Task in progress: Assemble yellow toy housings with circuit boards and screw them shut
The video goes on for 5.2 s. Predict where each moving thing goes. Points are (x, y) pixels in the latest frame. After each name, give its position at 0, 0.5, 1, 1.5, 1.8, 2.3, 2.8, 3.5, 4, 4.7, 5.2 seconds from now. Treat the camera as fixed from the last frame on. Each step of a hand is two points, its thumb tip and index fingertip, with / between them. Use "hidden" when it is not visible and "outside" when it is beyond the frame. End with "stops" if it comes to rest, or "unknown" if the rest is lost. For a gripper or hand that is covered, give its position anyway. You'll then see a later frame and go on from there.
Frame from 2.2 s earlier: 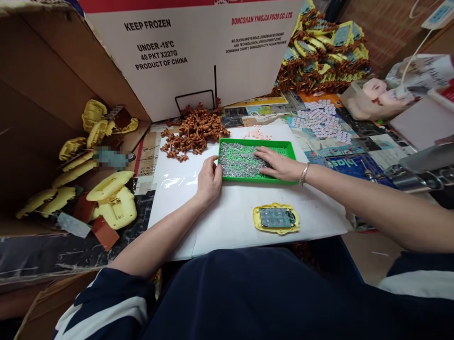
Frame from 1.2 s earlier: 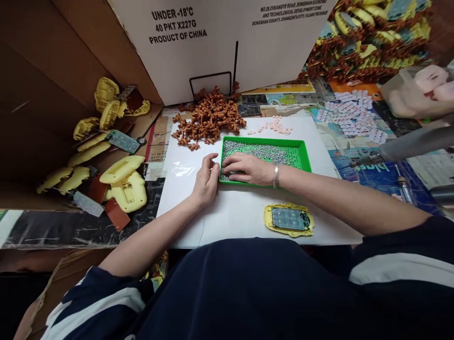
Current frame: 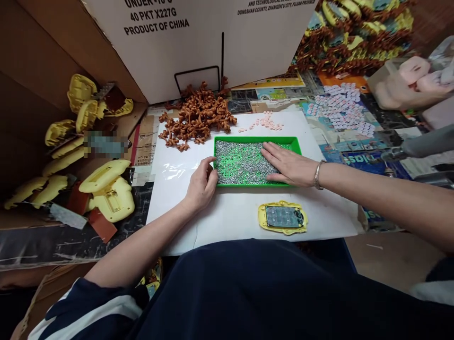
left hand: (214, 171)/(217, 161) (214, 171)/(217, 162) (214, 171)/(218, 163) (213, 171)/(217, 161) (213, 171)/(216, 160) (212, 170)/(214, 160) (212, 171)/(215, 162) (223, 169)/(226, 155) (270, 178)/(273, 151) (265, 184)/(285, 191) (268, 170)/(274, 152)
right hand: (266, 178)/(256, 150) (248, 181)/(231, 163) (255, 179)/(240, 158) (255, 170)/(245, 154) (215, 157)/(212, 147) (223, 176)/(218, 173) (278, 176)/(269, 178) (271, 160)/(257, 167) (301, 145)/(285, 132) (303, 145)/(283, 134) (304, 145)/(282, 136)

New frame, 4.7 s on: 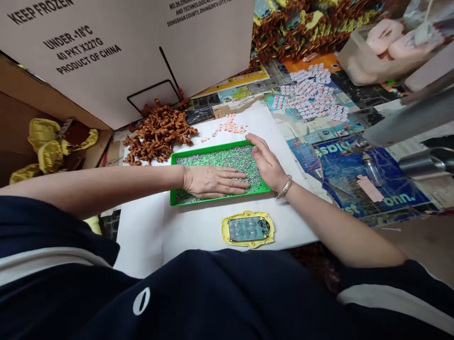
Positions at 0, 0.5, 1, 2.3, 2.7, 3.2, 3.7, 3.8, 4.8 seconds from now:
left hand: (224, 196)/(246, 200) (230, 179)/(237, 157) (228, 195)/(246, 187) (231, 195)/(251, 191) (236, 195)/(256, 191) (230, 186)/(235, 158) (202, 202)/(226, 204) (203, 201)/(226, 204) (221, 196)/(239, 199)
right hand: (252, 150)/(240, 138) (252, 150)/(239, 140) (254, 149)/(239, 144) (251, 150)/(236, 148) (250, 149)/(236, 147) (247, 152)/(234, 151) stops

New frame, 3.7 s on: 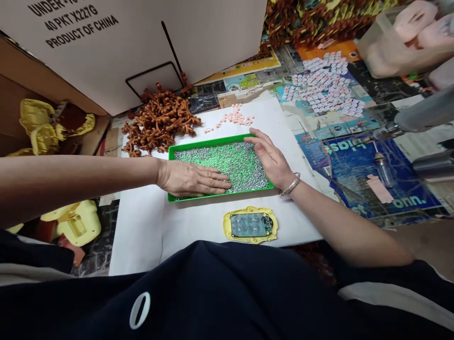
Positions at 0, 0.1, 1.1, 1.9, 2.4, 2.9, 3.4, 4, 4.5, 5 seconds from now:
green plastic tray of screws: (219, 167) (219, 168) (220, 168) (223, 168) (209, 171) (199, 171) (203, 171) stops
left hand: (205, 195)/(229, 199) (206, 195)/(230, 198) (225, 190)/(243, 193) (185, 186)/(209, 182) (144, 160)/(162, 134) (151, 168)/(165, 139) (145, 168)/(159, 138) (147, 166)/(159, 138) (149, 165)/(155, 138) (150, 169)/(155, 139)
right hand: (255, 145)/(241, 143) (255, 145)/(240, 143) (254, 146)/(239, 144) (245, 157)/(239, 148) (182, 192)/(179, 188) (216, 189)/(218, 194) (177, 190)/(178, 191) (189, 191)/(192, 193) (186, 180)/(178, 175) (194, 191)/(180, 170)

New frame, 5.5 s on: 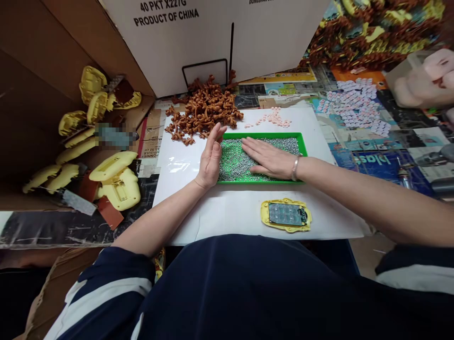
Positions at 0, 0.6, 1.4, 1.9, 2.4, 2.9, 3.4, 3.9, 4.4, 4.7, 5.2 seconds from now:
left hand: (215, 147)/(222, 123) (213, 147)/(224, 125) (216, 148)/(227, 127) (214, 147)/(224, 126) (215, 147)/(226, 127) (218, 149)/(227, 129) (220, 149)/(229, 131) (221, 148)/(232, 132) (222, 148)/(233, 133) (222, 148)/(232, 134) (223, 141)/(226, 130)
right hand: (247, 171)/(237, 147) (261, 169)/(251, 173) (264, 178)/(261, 182) (225, 177)/(228, 178) (262, 163)/(259, 167) (292, 170)/(281, 174) (289, 149)/(281, 153) (242, 170)/(235, 166) (285, 165)/(282, 168) (284, 151)/(276, 151) (302, 152)/(298, 138)

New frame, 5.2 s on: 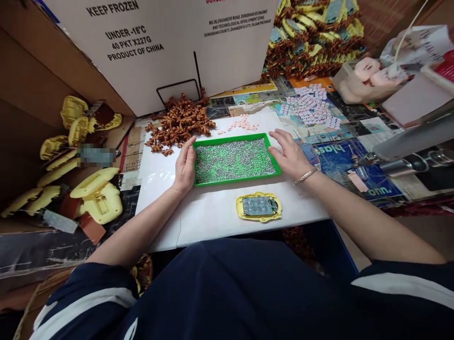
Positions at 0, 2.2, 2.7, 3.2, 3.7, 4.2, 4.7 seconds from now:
green plastic tray of screws: (235, 160) (239, 153) (240, 155) (241, 156) (241, 156) (248, 154) (256, 150)
yellow toy housing with circuit board: (259, 207) (259, 207) (259, 207) (258, 206) (214, 207) stops
left hand: (191, 147)/(197, 138) (202, 133)/(204, 131) (204, 135)/(206, 130) (269, 229)/(267, 193) (213, 218)/(210, 194) (212, 176)/(214, 164) (208, 134)/(212, 133)
right hand: (266, 149)/(262, 138) (259, 128)/(254, 127) (267, 129)/(263, 124) unknown

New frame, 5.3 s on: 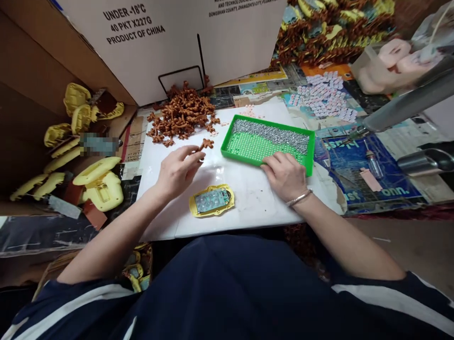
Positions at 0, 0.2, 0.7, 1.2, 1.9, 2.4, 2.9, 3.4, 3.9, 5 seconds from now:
brown plastic antler piece: (205, 145) (223, 175) (252, 183) (245, 186) (250, 196) (233, 192) (233, 192) (235, 195) stops
left hand: (201, 161)/(207, 157) (212, 188)/(221, 184) (229, 204)/(230, 180) (225, 206)/(224, 186) (221, 205)/(220, 187) (221, 205)/(219, 188) (221, 205)/(220, 188) (221, 205)/(220, 188) (221, 205)/(220, 188) (224, 217)/(217, 191)
right hand: (262, 165)/(261, 165) (256, 167)/(249, 160) (256, 182)/(250, 174) (249, 180)/(242, 175) (248, 203)/(250, 203) (233, 198)/(236, 201) (231, 191)/(239, 192) (228, 183)/(229, 187) (228, 184)/(233, 184) (230, 195)/(231, 197)

